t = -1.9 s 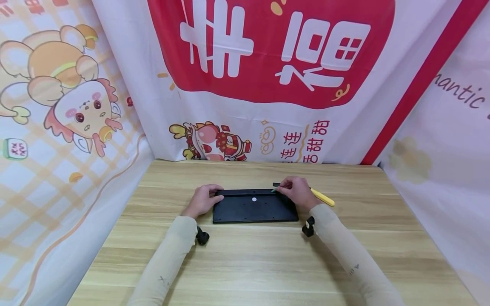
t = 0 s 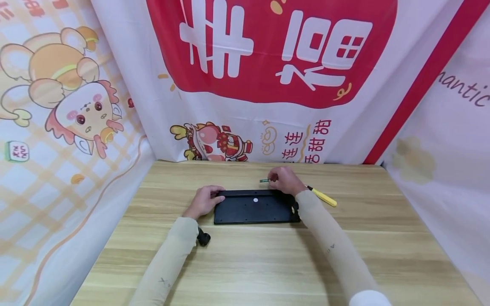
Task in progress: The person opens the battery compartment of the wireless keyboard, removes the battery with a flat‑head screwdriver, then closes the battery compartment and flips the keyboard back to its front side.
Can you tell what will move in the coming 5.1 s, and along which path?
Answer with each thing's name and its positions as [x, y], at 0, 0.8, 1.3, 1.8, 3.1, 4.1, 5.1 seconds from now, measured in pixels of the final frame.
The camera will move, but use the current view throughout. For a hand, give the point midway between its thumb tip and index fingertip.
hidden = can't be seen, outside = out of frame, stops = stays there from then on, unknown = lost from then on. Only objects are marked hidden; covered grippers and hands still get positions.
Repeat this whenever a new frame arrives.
right hand: [265, 181] [264, 185] [271, 178] [280, 180] [281, 186] [281, 184] [279, 190]

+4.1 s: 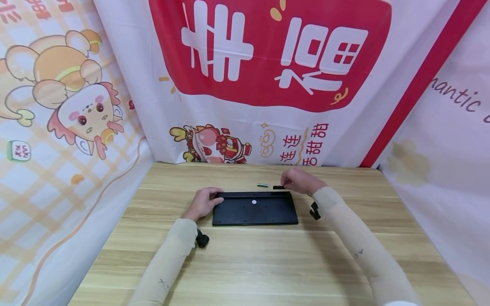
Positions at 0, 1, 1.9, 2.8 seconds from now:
right hand: [279, 186] [277, 192] [276, 196] [276, 196]

